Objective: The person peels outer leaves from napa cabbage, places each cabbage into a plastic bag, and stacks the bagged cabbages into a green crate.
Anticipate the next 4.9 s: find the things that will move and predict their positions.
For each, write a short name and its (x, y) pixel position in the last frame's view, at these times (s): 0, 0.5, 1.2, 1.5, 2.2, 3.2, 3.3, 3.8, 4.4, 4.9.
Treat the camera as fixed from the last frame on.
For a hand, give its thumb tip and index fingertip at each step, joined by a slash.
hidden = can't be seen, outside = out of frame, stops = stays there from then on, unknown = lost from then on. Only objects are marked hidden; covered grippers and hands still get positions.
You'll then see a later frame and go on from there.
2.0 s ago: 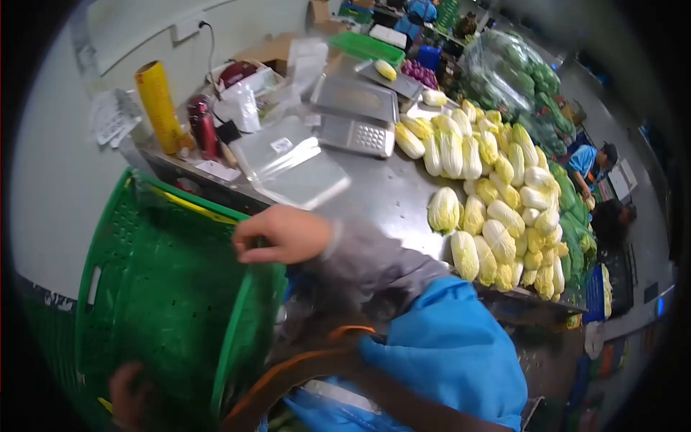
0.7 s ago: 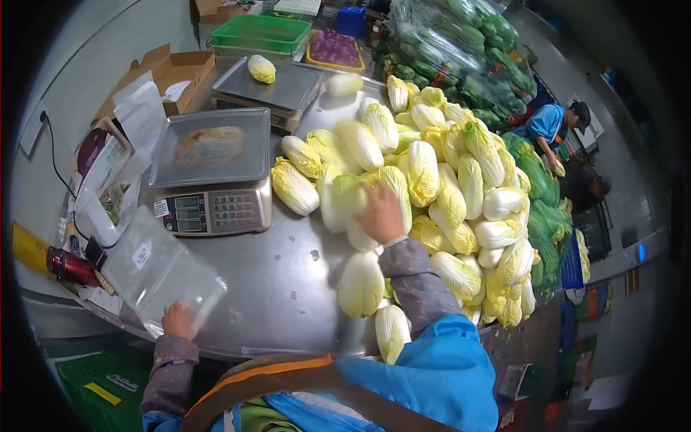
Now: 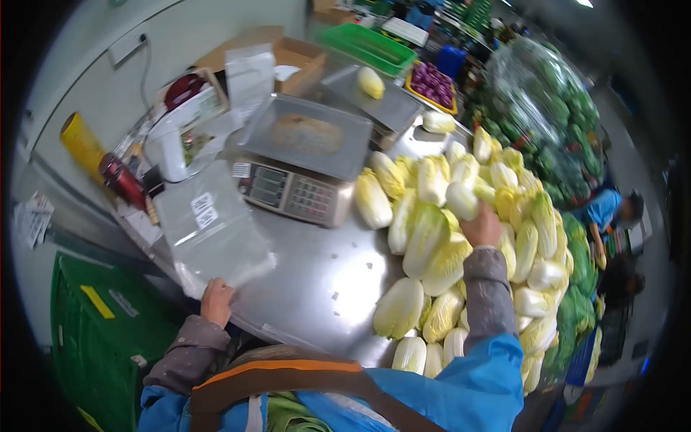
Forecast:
small pale napa cabbage: (464, 203) (346, 157) (318, 302) (282, 294) (312, 312) (309, 318) stops
plump yellow napa cabbage: (398, 308) (398, 308) (398, 308) (398, 308) (398, 308) (350, 400) (343, 400) (312, 374) (276, 338) (276, 338)
loose cabbage leaf: hidden hidden hidden hidden hidden (281, 357) (277, 349) (306, 359) (228, 369) hidden
clear plastic bag with label: (219, 235) (217, 245) (248, 257) (271, 297) (313, 314) (296, 327) (294, 328) (299, 329) (287, 348) (289, 357)
left hand: (226, 299)/(229, 292) (226, 292)/(232, 271) (254, 299)/(260, 275) (275, 345)/(295, 313) (293, 373)/(325, 345) (299, 376)/(325, 354) (301, 377)/(324, 356) (295, 391)/(328, 374) (257, 395)/(256, 371) (273, 408)/(275, 405)
right hand: (459, 219)/(478, 198) (349, 152)/(364, 147) (336, 315)/(305, 302) (284, 315)/(292, 285) (316, 361)/(312, 335) (366, 415)/(351, 387) (359, 416)/(344, 387) (311, 367)/(307, 343) (293, 395)/(291, 381) (274, 415)/(280, 407)

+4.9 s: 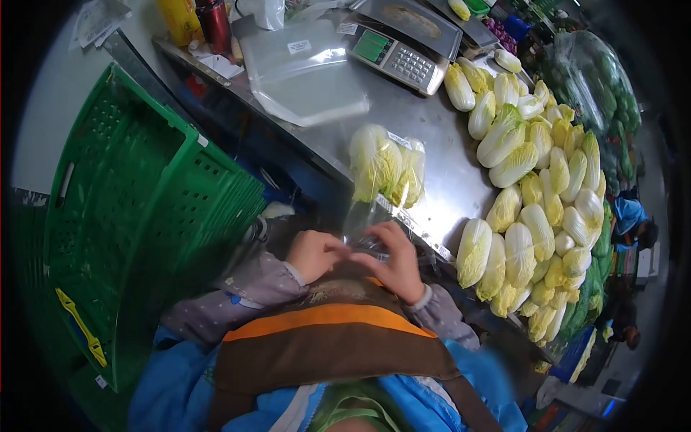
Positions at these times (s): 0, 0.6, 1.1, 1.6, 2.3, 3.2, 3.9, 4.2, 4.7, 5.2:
small pale napa cabbage: (408, 173) (408, 173) (405, 185) (429, 131) (74, 272) (82, 270) stops
plump yellow napa cabbage: (374, 162) (374, 162) (371, 170) (404, 121) (91, 247) hidden (91, 252) stops
large green-tipped napa cabbage: (501, 136) (501, 136) (501, 136) (501, 136) hidden (498, 142) (454, 189) (484, 123) (456, 47) (451, 56)
clear plastic bag with label: (383, 184) (380, 188) (382, 180) (418, 132) (81, 261) stops
clear plastic bag with label: (306, 73) (306, 73) (306, 73) (306, 73) (306, 73) (306, 73) (306, 73) (312, 66) (323, 88) (335, 77)
left hand: (345, 254)/(346, 252) (345, 221)/(355, 213) (359, 160)/(346, 175) (398, 153)/(383, 121) (74, 279)/(80, 270) (321, 39)/(320, 39) (305, 94)/(302, 93) (334, 104)/(335, 101) (338, 125)/(344, 115) (347, 97)/(356, 84)
right hand: (357, 252)/(368, 238) (425, 334)/(419, 324) (417, 187)/(414, 206) (433, 164)/(437, 145) (284, 144)/(288, 123) (507, 118)/(525, 109) (457, 174)/(490, 173) (491, 125)/(509, 106) (467, 39)/(476, 17) (467, 46)/(466, 45)

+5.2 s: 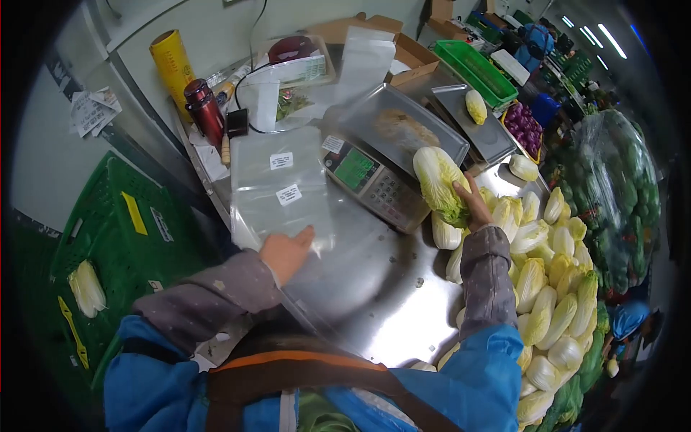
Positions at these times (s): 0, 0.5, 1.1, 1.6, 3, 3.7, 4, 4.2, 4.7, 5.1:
large green-tipped napa cabbage: (443, 186) (348, 333) (342, 285) (336, 333) (307, 361) (345, 329) (148, 299) (45, 296) (105, 276) (103, 278)
clear plastic bag with label: (294, 221) (321, 292) (360, 282) (356, 328) (335, 357) (355, 329) (195, 282) (79, 270) (111, 277) (105, 278)
left hand: (295, 252)/(310, 236) (296, 302)/(324, 272) (343, 383)/(353, 382) (307, 403)/(298, 404) (286, 375)/(290, 370) (325, 346)/(331, 312) (148, 300)/(156, 257) (49, 257)/(62, 247) (100, 264)/(103, 261) (129, 173)/(131, 168)
right hand: (458, 183)/(462, 173) (374, 350)/(365, 333) (372, 341)/(387, 319) (344, 338)/(366, 322) (351, 412)/(362, 409) (359, 328)/(359, 317) (248, 321)/(249, 324) (192, 330)/(197, 338) (247, 318)/(254, 319) (381, 313)/(401, 290)

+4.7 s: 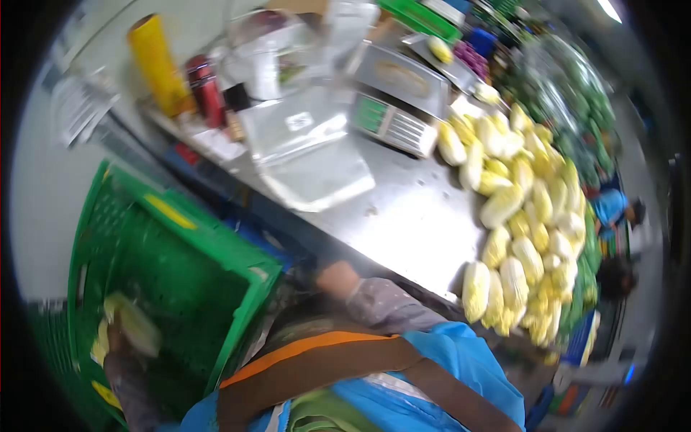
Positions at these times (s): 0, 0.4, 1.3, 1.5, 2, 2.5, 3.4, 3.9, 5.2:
long yellow napa cabbage: (502, 205) (502, 205) (484, 176) (452, 111) (450, 106) (454, 105) (432, 202) (431, 222) (427, 265)
clear plastic bag with label: (308, 151) (308, 151) (308, 151) (315, 146) (348, 156) (351, 170) (412, 205) (431, 219) (418, 251)
left hand: (119, 316)/(119, 311) (181, 142)/(179, 139) (319, 184)/(317, 178) (340, 191)/(340, 182) (354, 187)/(358, 174) (369, 199)/(379, 182) (448, 266)/(481, 240) (463, 291)/(492, 276) (428, 319)/(435, 305)
right hand: (321, 281)/(327, 280) (440, 221)/(447, 198) (511, 170)/(502, 168) (477, 114)/(466, 113) (486, 125)/(494, 113) (463, 125)/(461, 100) (431, 247)/(447, 221) (435, 253)/(457, 229) (415, 271)/(443, 259)

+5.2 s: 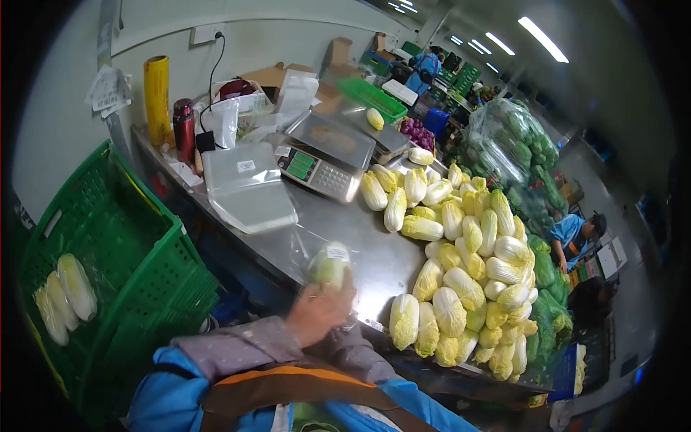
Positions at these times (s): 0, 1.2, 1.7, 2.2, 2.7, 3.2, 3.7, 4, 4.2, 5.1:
large green-tipped napa cabbage: (77, 286) (77, 286) (77, 286) (77, 286) (77, 286) (77, 286) (77, 286) (77, 286) (77, 287) (101, 139)
long yellow napa cabbage: (329, 268) (323, 283) (326, 282) (338, 273) (128, 180) (127, 280) (95, 254) stops
clear plastic bag with label: (80, 285) (80, 285) (80, 285) (80, 285) (80, 285) (80, 285) (80, 285) (80, 285) (80, 286) (112, 146)
clear plastic bag with label: (327, 265) (322, 297) (321, 285) (335, 273) (135, 186) (131, 276) (96, 253) stops
left hand: (334, 322)/(339, 306) (300, 320)/(309, 316) (307, 293)/(305, 303) (332, 267)/(333, 242) (121, 155)/(132, 157) (118, 261)/(109, 254) (91, 243)/(74, 244) (70, 306)/(78, 329) (87, 302)/(87, 319) (101, 193)/(82, 160)
right hand: (326, 285)/(353, 273) (387, 373)/(387, 370) (347, 305)/(345, 303) (333, 271)/(333, 256) (214, 218)/(199, 192) (204, 231)/(204, 231) (202, 245)/(199, 240) (210, 255)/(208, 240) (225, 264)/(218, 248) (281, 229)/(274, 209)

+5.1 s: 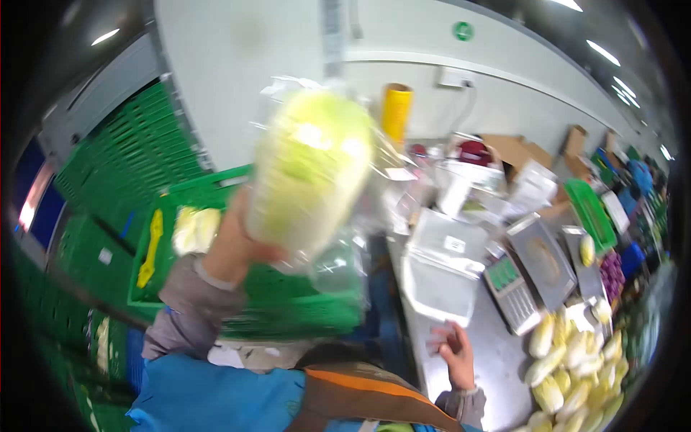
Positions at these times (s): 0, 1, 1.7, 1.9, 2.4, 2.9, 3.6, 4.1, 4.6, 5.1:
large green-tipped napa cabbage: (310, 173) (515, 368) (497, 350) (506, 349) (486, 362) (481, 360) (484, 369) (505, 387) (492, 415) (524, 399)
clear plastic bag with label: (321, 186) (521, 369) (498, 355) (505, 359) (500, 371) (493, 370) (487, 365) (495, 369) (483, 304) (493, 303)
left hand: (282, 253)/(277, 191) (490, 368)/(516, 346) (478, 339)/(485, 332) (485, 325)/(488, 332) (482, 328)/(480, 340) (482, 331)/(486, 332) (494, 333)/(496, 338) (499, 326)/(501, 323) (483, 257)/(484, 252) (497, 399)/(526, 366)
right hand: (440, 350)/(450, 324) (544, 383)/(551, 378) (577, 381)/(570, 369) (546, 369)/(539, 356) (568, 384)/(565, 379) (519, 416)/(521, 409) (469, 406)/(504, 378) (503, 413)/(514, 399) outside/(513, 418) (548, 409)/(542, 394)

